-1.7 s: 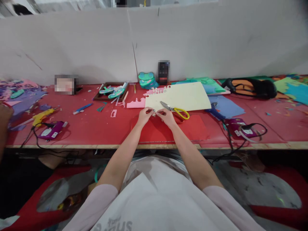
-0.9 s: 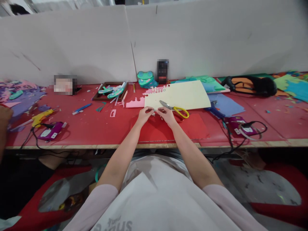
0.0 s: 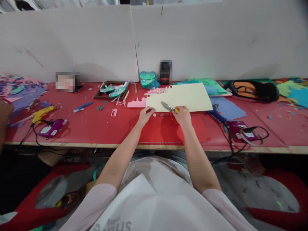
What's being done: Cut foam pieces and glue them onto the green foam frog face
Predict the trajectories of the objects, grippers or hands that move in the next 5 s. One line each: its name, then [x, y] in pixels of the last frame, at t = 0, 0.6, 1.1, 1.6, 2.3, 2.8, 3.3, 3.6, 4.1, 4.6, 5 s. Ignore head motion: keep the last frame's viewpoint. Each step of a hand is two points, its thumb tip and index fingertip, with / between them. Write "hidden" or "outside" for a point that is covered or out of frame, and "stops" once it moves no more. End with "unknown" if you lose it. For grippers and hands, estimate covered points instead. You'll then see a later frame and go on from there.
scissors with yellow and red handles: [174, 110] [173, 110] [183, 101] [171, 107] [168, 114] stops
small pale yellow foam piece: [154, 110] [154, 110] [153, 108] [155, 95] [161, 94] [162, 95] stops
left hand: [154, 110]/[154, 110] [154, 111]/[154, 111] [152, 108]/[152, 109] [155, 96]/[155, 97] [161, 94]/[160, 95] [164, 95]/[162, 97] [164, 96]/[162, 99] stops
right hand: [174, 112]/[173, 109] [174, 115]/[174, 110] [179, 108]/[183, 100] [167, 112]/[169, 105] [165, 116]/[166, 112] [166, 115]/[166, 113] [165, 115]/[166, 113] stops

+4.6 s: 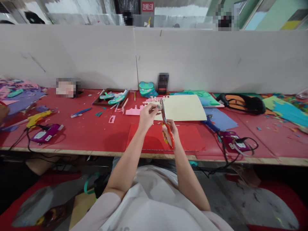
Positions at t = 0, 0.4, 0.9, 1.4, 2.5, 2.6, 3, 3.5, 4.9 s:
scissors with yellow and red handles: [166, 124] [166, 125] [167, 126] [168, 126] [169, 124] [170, 122] [174, 114] stops
small pale yellow foam piece: [160, 107] [160, 107] [159, 109] [160, 110] [159, 110] [158, 111] [161, 118] [162, 119] [163, 115]
left hand: [160, 107]/[158, 109] [160, 107]/[158, 109] [159, 108]/[157, 109] [160, 110]/[158, 110] [159, 111]/[159, 111] [159, 111]/[159, 112] [160, 118]/[160, 118] [163, 121]/[162, 120] [163, 114]/[161, 115]
right hand: [162, 125]/[164, 124] [163, 125]/[164, 124] [166, 127]/[164, 124] [165, 126]/[165, 124] [165, 124]/[167, 124] [164, 121]/[169, 120] [165, 117]/[171, 113] stops

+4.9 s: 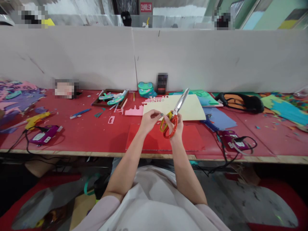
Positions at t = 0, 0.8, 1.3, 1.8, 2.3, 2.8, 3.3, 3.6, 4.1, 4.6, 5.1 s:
scissors with yellow and red handles: [174, 114] [164, 121] [165, 121] stops
small pale yellow foam piece: [162, 115] [160, 103] [162, 104] [162, 104] [160, 104] [160, 104] [160, 105] [160, 105] [159, 106] stops
left hand: [162, 114]/[161, 115] [160, 102]/[157, 105] [161, 104]/[159, 106] [161, 105]/[159, 107] [158, 105]/[158, 106] [160, 105]/[159, 105] [159, 106]/[159, 107] [159, 106]/[158, 107] [159, 107]/[158, 107] stops
right hand: [166, 116]/[172, 113] [159, 122]/[161, 119] [161, 121]/[162, 119] unknown

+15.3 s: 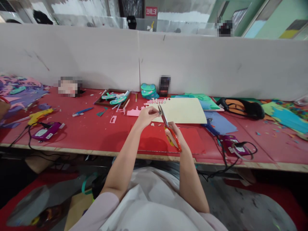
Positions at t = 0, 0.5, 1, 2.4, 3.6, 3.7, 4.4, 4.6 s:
scissors with yellow and red handles: [168, 128] [168, 128] [168, 128] [168, 127] [177, 120] stops
small pale yellow foam piece: [160, 113] [160, 113] [160, 113] [153, 117] [151, 122] stops
left hand: [162, 114]/[159, 114] [162, 113]/[159, 114] [162, 114]/[159, 115] [154, 116]/[154, 117] [150, 122]/[152, 122] stops
right hand: [165, 129]/[166, 128] [166, 129]/[165, 126] [166, 129]/[165, 128] [163, 127]/[167, 127] [175, 122]/[175, 121] stops

